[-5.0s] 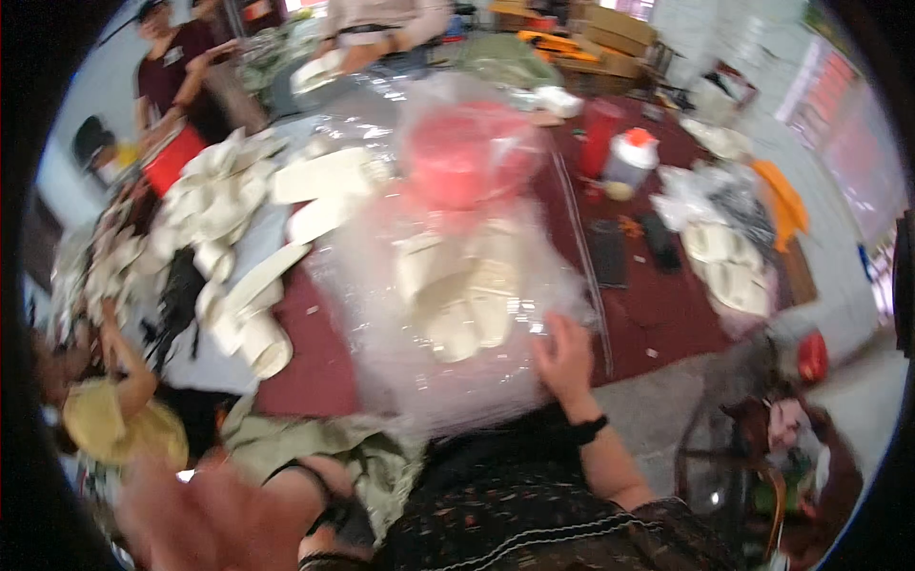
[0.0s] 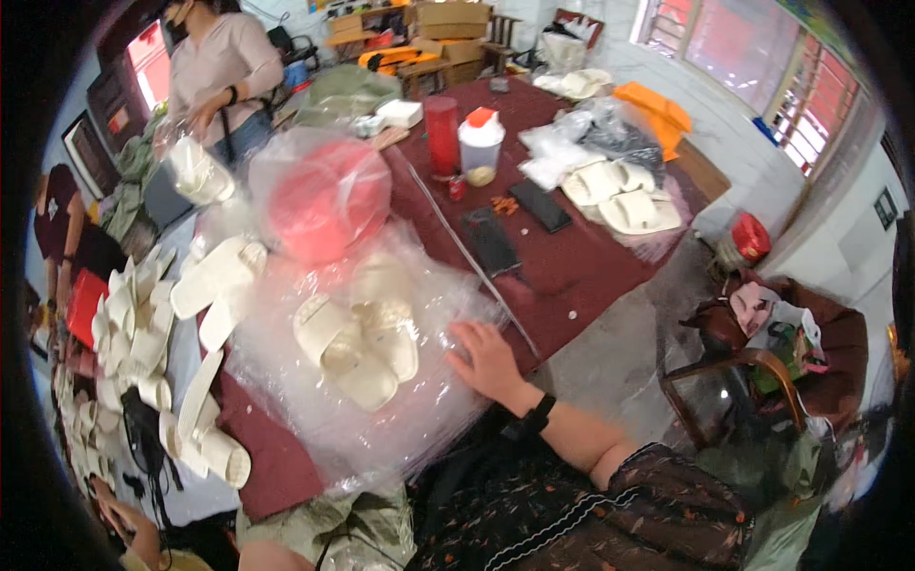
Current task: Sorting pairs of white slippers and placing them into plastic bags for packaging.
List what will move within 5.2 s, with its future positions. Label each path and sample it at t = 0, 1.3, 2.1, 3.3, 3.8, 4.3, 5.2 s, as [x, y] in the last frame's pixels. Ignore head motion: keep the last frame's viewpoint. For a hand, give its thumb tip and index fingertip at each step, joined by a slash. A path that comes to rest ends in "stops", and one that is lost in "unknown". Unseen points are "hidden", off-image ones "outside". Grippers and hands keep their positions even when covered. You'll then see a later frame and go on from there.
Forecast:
right hand: [452, 353]/[456, 325] [453, 354]/[456, 324] [453, 355]/[456, 326] [459, 346]/[461, 319] [484, 346]/[464, 329] [473, 344]/[471, 336] [492, 319]/[480, 323]

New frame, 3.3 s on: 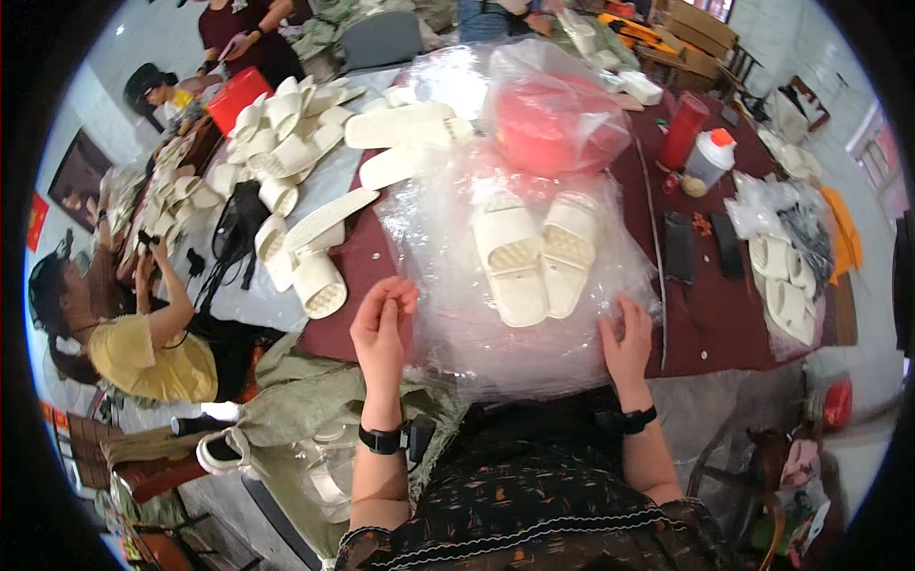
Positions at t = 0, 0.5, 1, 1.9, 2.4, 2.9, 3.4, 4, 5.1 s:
pair of white slippers in clear plastic bag: [535, 257] [535, 257] [546, 267] [552, 269] [550, 272] [551, 279] [542, 284] [562, 295] [323, 438]
left hand: [404, 306]/[400, 280] [464, 364]/[481, 319] [482, 408]/[496, 341] [487, 368]/[471, 329] [487, 354]/[490, 351] [470, 327]/[471, 328] [490, 335]/[478, 317] [540, 346]/[546, 327] [301, 460]/[305, 462]
right hand: [608, 319]/[624, 297] [632, 332]/[625, 307] [633, 325]/[635, 317] [657, 314]/[644, 311] [644, 338]/[649, 316] [670, 316]/[680, 297] [631, 312]/[628, 304] [598, 356]/[614, 349] [560, 344]/[565, 309]

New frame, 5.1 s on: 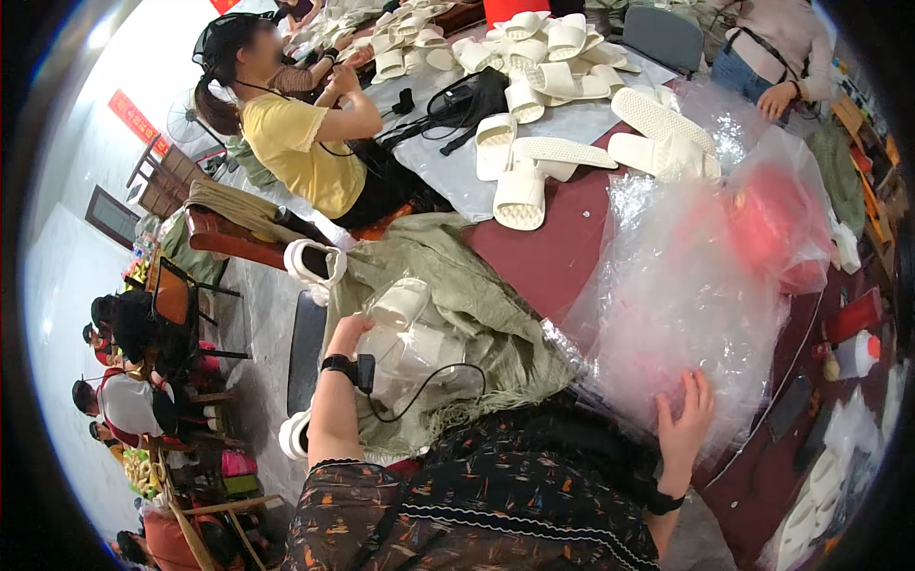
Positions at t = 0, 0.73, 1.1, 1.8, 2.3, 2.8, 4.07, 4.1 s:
pair of white slippers in clear plastic bag: [400, 317] [378, 326] [414, 297] [393, 296] stops
white slipper: [520, 194] [520, 194] [520, 194] [521, 190] [521, 178] [647, 190] [694, 283] [693, 288]
white slipper: [563, 153] [563, 153] [563, 153] [563, 153] [570, 152] [619, 273] [772, 360] [772, 361]
left hand: [364, 319]/[366, 324] [346, 321]/[344, 322] [386, 298]/[368, 295] [534, 210]/[508, 171] [533, 185]/[529, 153] [630, 209]/[665, 169] [715, 303]/[715, 289] [712, 302]/[706, 288]
right hand: [662, 398]/[688, 374] [662, 395]/[688, 374] [658, 394]/[684, 373] [654, 396]/[682, 376] [650, 395]/[680, 376] [649, 396]/[681, 374] [756, 405]/[771, 392] [758, 405]/[772, 391]

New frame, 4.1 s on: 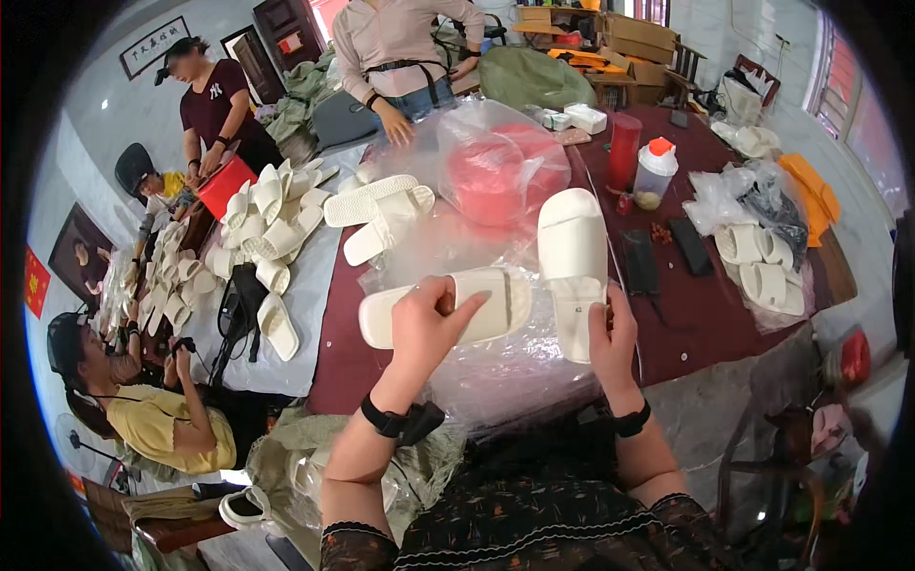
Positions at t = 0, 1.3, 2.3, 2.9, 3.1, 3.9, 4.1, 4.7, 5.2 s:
white slipper: [443, 308] [452, 278] [448, 272] [474, 270] [481, 293] [491, 290] [492, 287] [495, 288] [476, 310]
white slipper: [575, 268] [504, 312] [514, 317] [529, 324] [540, 283] [542, 267] [548, 264] [541, 262] [537, 264]
left hand: [469, 299]/[453, 298] [431, 282]/[462, 286] [464, 310]/[436, 280] [471, 290]/[471, 273] [485, 310]/[477, 293] [497, 308]/[469, 294] [500, 308]/[468, 296] [516, 322]/[486, 304] [500, 342]/[453, 302]
right hand: [593, 306]/[595, 285] [527, 358]/[536, 323] [538, 342]/[551, 328] [548, 310]/[562, 316] [565, 282]/[580, 291] [516, 296]/[534, 281] [511, 288]/[530, 280] [521, 279]/[533, 279] [518, 281]/[529, 283]

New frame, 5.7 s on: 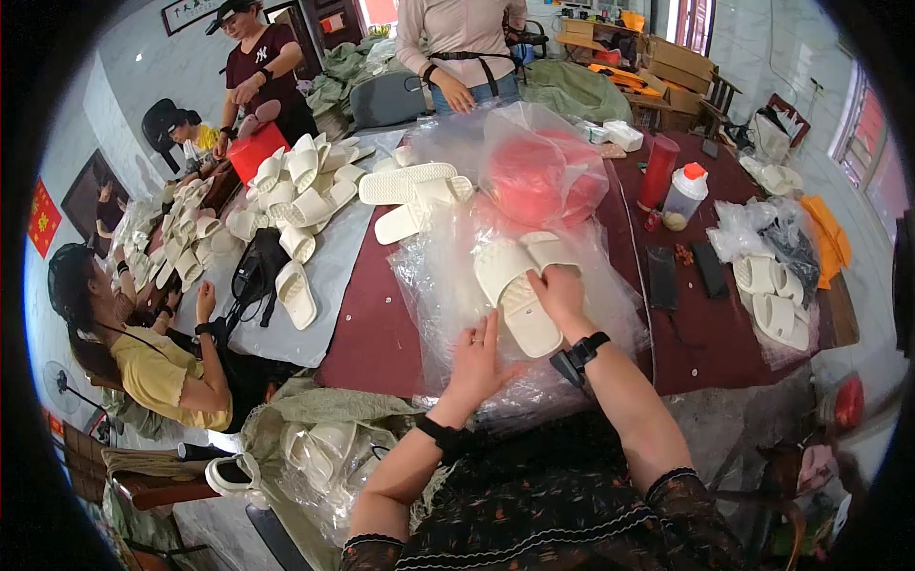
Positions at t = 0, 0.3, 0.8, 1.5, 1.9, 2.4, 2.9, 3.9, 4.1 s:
white slipper: [516, 295] [586, 272] [546, 350] [543, 414] [539, 419] [511, 335] [478, 286] [483, 308] [483, 314]
white slipper: [555, 263] [621, 246] [589, 317] [570, 362] [570, 368] [566, 310] [530, 264] [536, 296] [535, 298]
clear plastic bag: [515, 314] [515, 314] [515, 314] [522, 306] [521, 307] [527, 307] [521, 295] [520, 318] [518, 310]
left hand: [522, 365]/[492, 313] [487, 340]/[454, 300] [506, 357]/[494, 313] [500, 351]/[504, 330] [497, 333]/[502, 319] [541, 358]/[555, 332] [522, 378]/[536, 342] [452, 383]/[457, 374] [444, 355]/[445, 348]
right hand: [527, 276]/[543, 285] [601, 268]/[611, 278] [566, 336]/[579, 339] [570, 407]/[566, 384] [565, 408]/[567, 393] [537, 349]/[547, 344] [503, 308]/[519, 270] [607, 353]/[608, 351] [595, 326]/[600, 321]

